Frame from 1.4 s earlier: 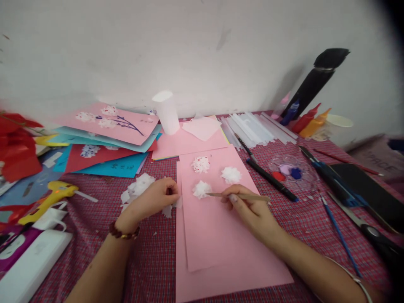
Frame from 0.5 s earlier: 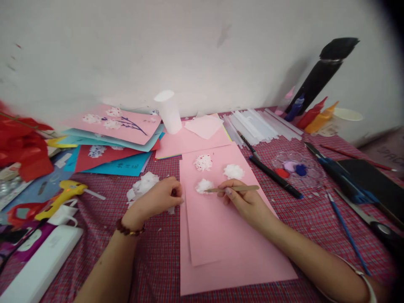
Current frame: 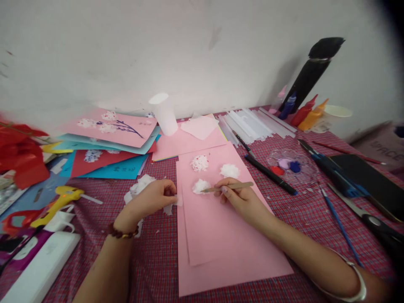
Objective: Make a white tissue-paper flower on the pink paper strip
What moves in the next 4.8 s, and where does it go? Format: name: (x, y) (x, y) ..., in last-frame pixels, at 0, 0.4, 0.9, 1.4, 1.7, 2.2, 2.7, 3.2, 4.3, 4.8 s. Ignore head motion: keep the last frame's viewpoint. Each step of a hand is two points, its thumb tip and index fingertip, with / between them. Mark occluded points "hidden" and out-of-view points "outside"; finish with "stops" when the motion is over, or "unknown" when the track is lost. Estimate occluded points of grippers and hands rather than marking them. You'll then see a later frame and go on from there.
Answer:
wooden craft tweezers: (227, 188) (229, 186) (238, 181) (231, 188) (231, 194) (239, 183) (233, 188) (229, 189) (230, 193) (226, 199)
small white tissue piece: (179, 200) (193, 192) (206, 195) (206, 194) (202, 191) hidden hidden hidden hidden hidden
small white tissue piece: (168, 210) (168, 210) (168, 210) (168, 210) (168, 210) (168, 210) (171, 210) (181, 194) (204, 194) (201, 192)
left hand: (178, 198)/(175, 199) (187, 192)/(187, 191) (199, 195)/(201, 197) (201, 191)/(202, 193) (196, 185)/(197, 187) (169, 192)/(167, 195) (169, 207)/(168, 210) (183, 194)/(184, 185) (199, 194)/(201, 193) (196, 187)/(197, 188)
right hand: (223, 187)/(217, 190) (223, 185)/(218, 187) (233, 180)/(228, 183) (225, 189)/(219, 194) (225, 195)/(216, 197) (235, 180)/(229, 186) (224, 188)/(222, 193) (224, 188)/(218, 189) (225, 193)/(218, 197) (223, 201)/(212, 202)

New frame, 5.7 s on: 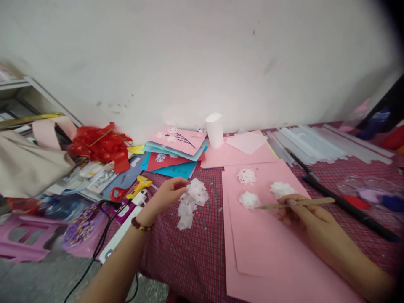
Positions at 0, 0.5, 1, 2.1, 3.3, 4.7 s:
wooden craft tweezers: (295, 204) (294, 204) (297, 205) (279, 201) (281, 199) (298, 214)
small white tissue piece: hidden (183, 195) (192, 189) (235, 195) (246, 203) hidden
left hand: (187, 190)/(191, 187) (182, 194)/(180, 194) (193, 190)/(192, 176) (236, 196)/(232, 190) (242, 201)/(243, 205) (240, 194)/(245, 193)
right hand: (286, 200)/(280, 205) (286, 200)/(280, 205) (285, 197)/(280, 205) (274, 201)/(267, 201) (274, 197)/(269, 200) (294, 213)/(282, 217)

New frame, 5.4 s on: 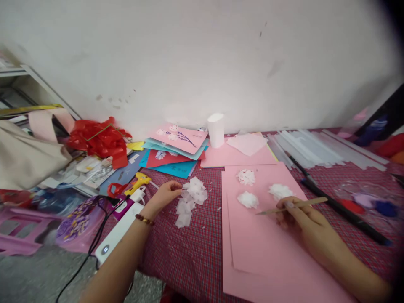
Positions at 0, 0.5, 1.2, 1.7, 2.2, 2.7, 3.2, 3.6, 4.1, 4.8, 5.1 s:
wooden craft tweezers: (292, 207) (294, 203) (280, 200) (295, 202) (285, 205) (290, 204) (295, 203) (296, 202) (290, 209) (281, 203) (287, 209)
small white tissue piece: (184, 193) (192, 174) (241, 202) (255, 208) (248, 202) hidden hidden hidden hidden hidden hidden
small white tissue piece: hidden hidden hidden hidden hidden hidden hidden (188, 185) (225, 180) (247, 205) (248, 205)
left hand: (183, 190)/(182, 190) (192, 176)/(189, 174) (237, 200)/(237, 201) (248, 205)/(248, 204) (243, 191)/(244, 193) unknown
right hand: (284, 203)/(279, 208) (288, 195)/(283, 204) (272, 197)/(270, 203) (289, 197)/(284, 202) (278, 204)/(272, 209) unknown

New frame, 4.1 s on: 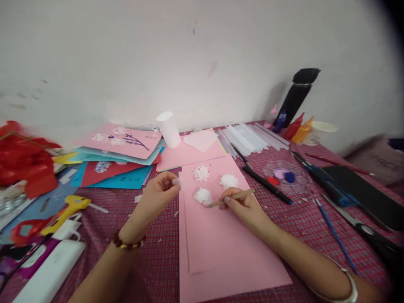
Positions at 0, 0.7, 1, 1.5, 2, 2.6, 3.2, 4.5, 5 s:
wooden craft tweezers: (232, 198) (227, 193) (230, 197) (226, 205) (232, 196) (232, 194) stops
small white tissue piece: (177, 183) (202, 202) (203, 201) (201, 200) hidden hidden hidden hidden hidden
small white tissue piece: hidden hidden hidden hidden hidden hidden hidden (139, 215) (195, 192)
left hand: (180, 186)/(178, 184) (200, 204)/(200, 204) (200, 203)/(200, 203) (197, 196)/(198, 200) unknown
right hand: (222, 197)/(222, 203) (223, 192)/(220, 195) (224, 197)/(222, 202) (221, 206)/(214, 210) (226, 195)/(224, 201) (227, 194)/(223, 197) (227, 193)/(225, 198) (227, 195)/(227, 203) (227, 192)/(227, 199)

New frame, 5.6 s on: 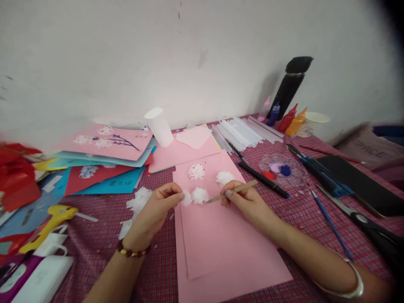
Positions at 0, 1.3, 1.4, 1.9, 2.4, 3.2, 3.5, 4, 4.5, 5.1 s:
wooden craft tweezers: (232, 192) (236, 188) (231, 191) (223, 193) (227, 190) (228, 189) (231, 191) (227, 193) (231, 190) (224, 196)
small white tissue piece: (186, 198) (178, 188) (180, 187) (187, 199) (191, 197) (207, 202) (205, 200) (201, 198) hidden hidden
small white tissue piece: hidden (207, 221) (207, 221) (207, 221) (207, 221) (207, 221) (207, 221) (207, 221) (206, 219) (180, 198)
left hand: (184, 197)/(180, 198) (180, 189)/(173, 195) (179, 189)/(175, 189) (187, 197)/(186, 197) (191, 197)/(188, 195) (205, 206)/(204, 204) (202, 199)/(200, 201) (198, 193)/(196, 199) (202, 221)/(204, 216) (182, 198)/(177, 201)
right hand: (224, 191)/(223, 196) (227, 191)/(221, 194) (227, 188)/(220, 195) (217, 192)/(212, 200) (221, 189)/(216, 196) (224, 188)/(219, 194) (226, 190)/(221, 197) (220, 193)/(217, 205) (225, 187)/(219, 193) (218, 196)/(216, 209)

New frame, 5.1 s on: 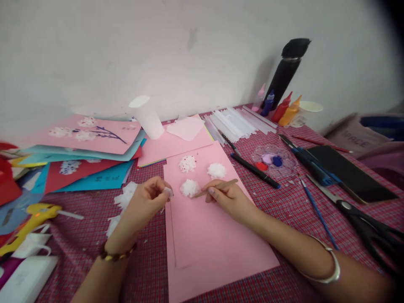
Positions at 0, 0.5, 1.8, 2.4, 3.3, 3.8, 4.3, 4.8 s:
wooden craft tweezers: (215, 189) (215, 185) (212, 191) (213, 187) (218, 188) (216, 194) (207, 217) (222, 186)
small white tissue piece: (169, 192) (191, 206) (179, 189) (188, 194) (191, 193) (192, 192) hidden hidden
left hand: (171, 191)/(166, 195) (186, 202)/(189, 205) (178, 190)/(177, 192) (184, 194)/(184, 191) (184, 194)/(187, 195) (184, 193)/(187, 194) (180, 183)/(182, 187) (148, 178)/(150, 179)
right hand: (209, 188)/(207, 201) (210, 184)/(203, 189) (207, 191)/(198, 197) (209, 186)/(200, 190) (213, 188)/(204, 190) (206, 196)/(198, 197) (205, 215)/(191, 213) (223, 185)/(213, 189)

